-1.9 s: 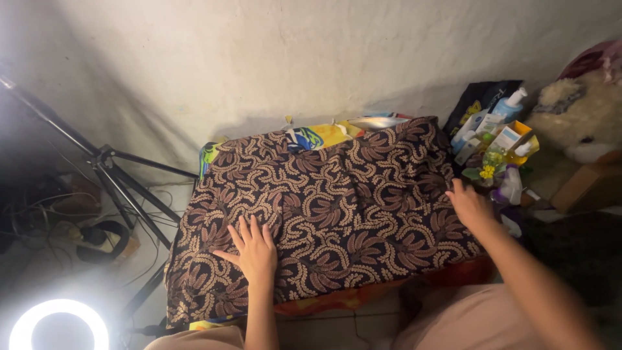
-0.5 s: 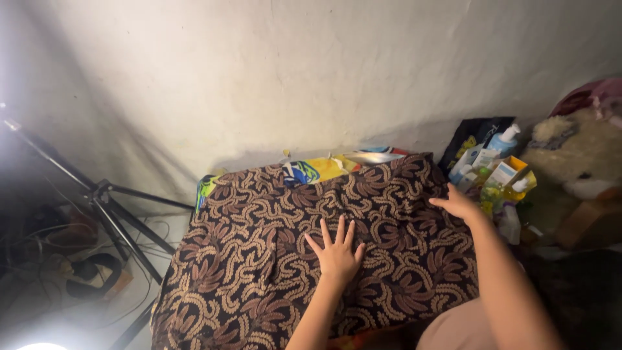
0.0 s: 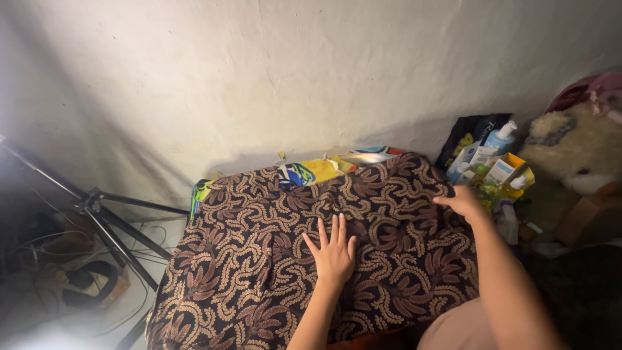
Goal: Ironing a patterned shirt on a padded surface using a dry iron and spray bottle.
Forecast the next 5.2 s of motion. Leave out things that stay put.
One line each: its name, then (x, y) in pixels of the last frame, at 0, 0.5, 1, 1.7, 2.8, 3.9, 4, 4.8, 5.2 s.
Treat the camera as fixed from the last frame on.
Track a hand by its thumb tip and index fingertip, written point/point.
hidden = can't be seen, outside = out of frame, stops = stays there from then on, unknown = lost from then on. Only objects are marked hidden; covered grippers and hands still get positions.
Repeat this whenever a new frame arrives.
brown patterned batik shirt: (313, 255) (313, 254) (315, 253) (315, 254) (311, 257) (302, 257) (298, 257) (311, 240) (308, 243)
gray dry iron: (371, 159) (371, 159) (371, 159) (371, 159) (371, 159) (394, 163) (396, 159) (413, 135) (412, 131)
left hand: (354, 238)/(341, 216) (351, 236)/(337, 216) (352, 236)/(337, 215) (357, 235)/(339, 213) (364, 233)/(360, 236) (363, 248)/(359, 236) (355, 255)/(357, 245) (403, 197)/(412, 175) (438, 215)/(453, 196)
right hand: (434, 200)/(443, 192) (442, 211)/(455, 197) (447, 226)/(461, 196) (440, 187)/(454, 172) (367, 215)/(364, 205) (384, 178)/(379, 171) (388, 174)/(382, 168) (410, 135)/(402, 126) (406, 134)/(397, 121)

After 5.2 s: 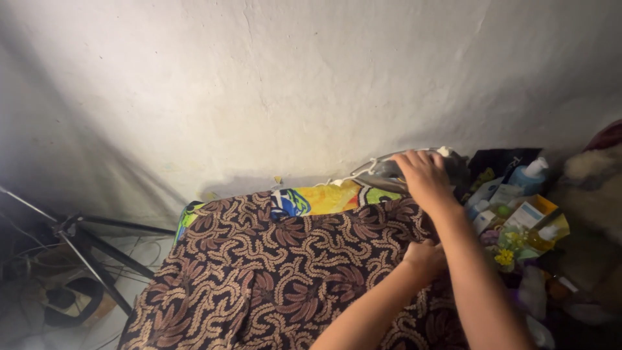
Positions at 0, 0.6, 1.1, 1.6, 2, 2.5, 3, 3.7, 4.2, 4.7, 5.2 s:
brown patterned batik shirt: (296, 280) (296, 286) (300, 291) (299, 287) (299, 287) (299, 286) (304, 297) (316, 301) (308, 299) (310, 295) (294, 293)
gray dry iron: (406, 175) (405, 185) (407, 228) (367, 235) (368, 194) stops
left hand: (440, 262)/(458, 242) (394, 270)/(390, 256) (281, 239)/(279, 225) (293, 221)/(286, 219) (285, 225)/(281, 221) (284, 226)/(282, 222) (275, 237)/(272, 227) (154, 216)/(153, 210) (202, 266)/(187, 255) (191, 274)/(192, 272) (161, 327)/(159, 324)
right hand: (405, 171)/(395, 156) (395, 183)/(393, 163) (387, 209)/(405, 197) (357, 236)/(365, 215) (354, 197)/(363, 177) (346, 197)/(350, 182) (370, 242)/(367, 227) (425, 204)/(431, 194) (377, 204)/(381, 193) (254, 283)/(260, 269) (238, 332)/(234, 324)

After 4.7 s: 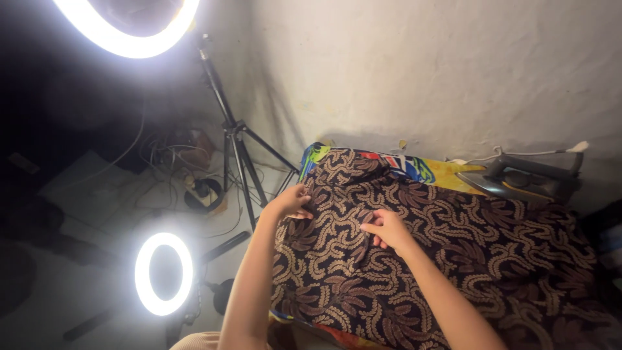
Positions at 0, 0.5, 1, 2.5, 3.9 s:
brown patterned batik shirt: (413, 258) (407, 249) (401, 255) (410, 272) (417, 251)
left hand: (310, 198)/(309, 197) (282, 230)/(280, 228) (268, 263)/(270, 260) (318, 267)/(320, 237) (333, 157)/(335, 145)
right hand: (365, 226)/(370, 216) (349, 260)/(349, 252) (345, 286)/(337, 279) (387, 268)/(380, 243) (594, 226)/(618, 214)

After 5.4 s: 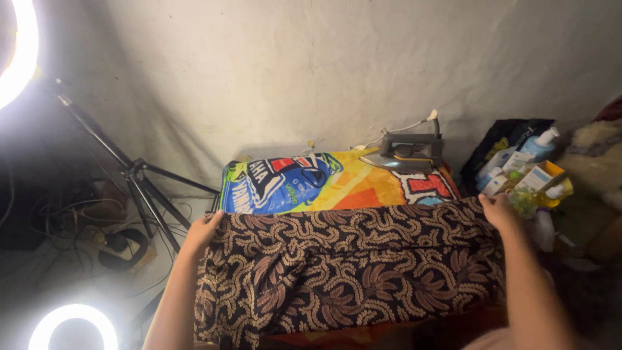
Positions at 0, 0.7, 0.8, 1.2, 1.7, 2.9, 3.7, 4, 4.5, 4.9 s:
left hand: (220, 212)/(216, 227) (209, 216)/(212, 221) (210, 219)/(213, 221) (204, 221)/(206, 217) (227, 235)/(228, 227) (222, 219)/(239, 226) (239, 240)/(231, 246) (232, 243)/(228, 247) (235, 282)/(228, 248) (231, 246)/(227, 259)
right hand: (478, 194)/(489, 198) (481, 203)/(488, 192) (479, 200)/(486, 192) (407, 205)/(407, 182) (310, 243)/(299, 221) (300, 214)/(300, 212) (288, 237)/(286, 219) (292, 239)/(286, 222) (299, 242)/(300, 229) (301, 243)/(300, 233)

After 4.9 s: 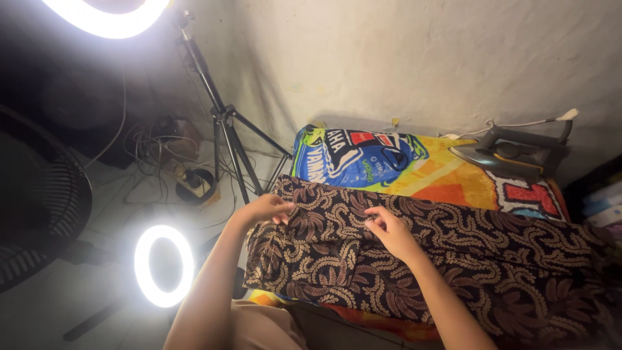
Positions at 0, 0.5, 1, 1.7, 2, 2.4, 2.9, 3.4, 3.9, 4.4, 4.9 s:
gray dry iron: (509, 155) (509, 155) (509, 155) (509, 155) (509, 155) (509, 155) (509, 155) (521, 170) (459, 221) (505, 210) (533, 176)
left hand: (295, 207)/(287, 217) (300, 197)/(296, 189) (309, 209)/(312, 186) (293, 229)/(298, 187) (318, 196)/(312, 182) (332, 197)/(318, 177) (331, 186)/(322, 180) stops
right hand: (367, 224)/(367, 213) (368, 212)/(368, 201) (354, 205)/(363, 189) (367, 239)/(362, 218) (372, 219)/(380, 196) (484, 222)/(504, 206) (527, 173)/(538, 155) (503, 160)/(519, 149) (441, 216)/(460, 207) (483, 199)/(504, 185) (516, 153)/(548, 164)

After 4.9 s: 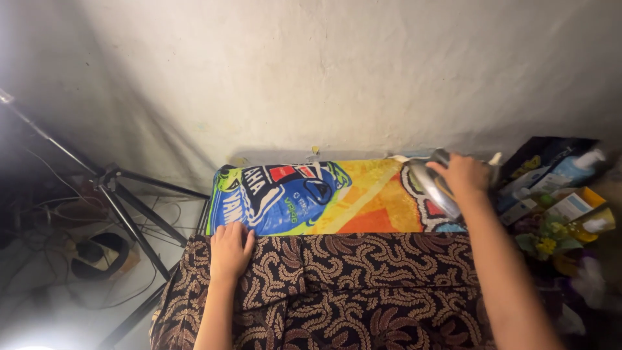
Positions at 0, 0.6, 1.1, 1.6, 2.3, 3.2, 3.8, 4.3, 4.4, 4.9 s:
brown patterned batik shirt: (335, 294) (335, 294) (335, 294) (335, 294) (335, 294) (335, 294) (335, 294) (340, 298) (338, 298) (347, 313)
gray dry iron: (445, 185) (386, 239) (364, 246) (366, 238) (367, 242) (367, 242) (344, 235) (255, 243) (252, 242) (331, 262)
left hand: (253, 233)/(244, 234) (254, 238)/(244, 235) (247, 242)/(234, 227) (227, 251)/(202, 236) (222, 255)/(201, 241) (224, 256)/(202, 241) (210, 257)/(194, 252) (184, 262)/(187, 261) (184, 262)/(186, 260) (203, 250)/(194, 256)
right hand: (426, 167)/(454, 172) (371, 241)/(381, 223) (343, 247)/(356, 223) (342, 233)/(358, 214) (440, 206)/(437, 198) (372, 210)/(373, 198) (317, 228)/(331, 213) (221, 250)/(235, 225) (219, 250)/(236, 227) (295, 263)/(308, 240)

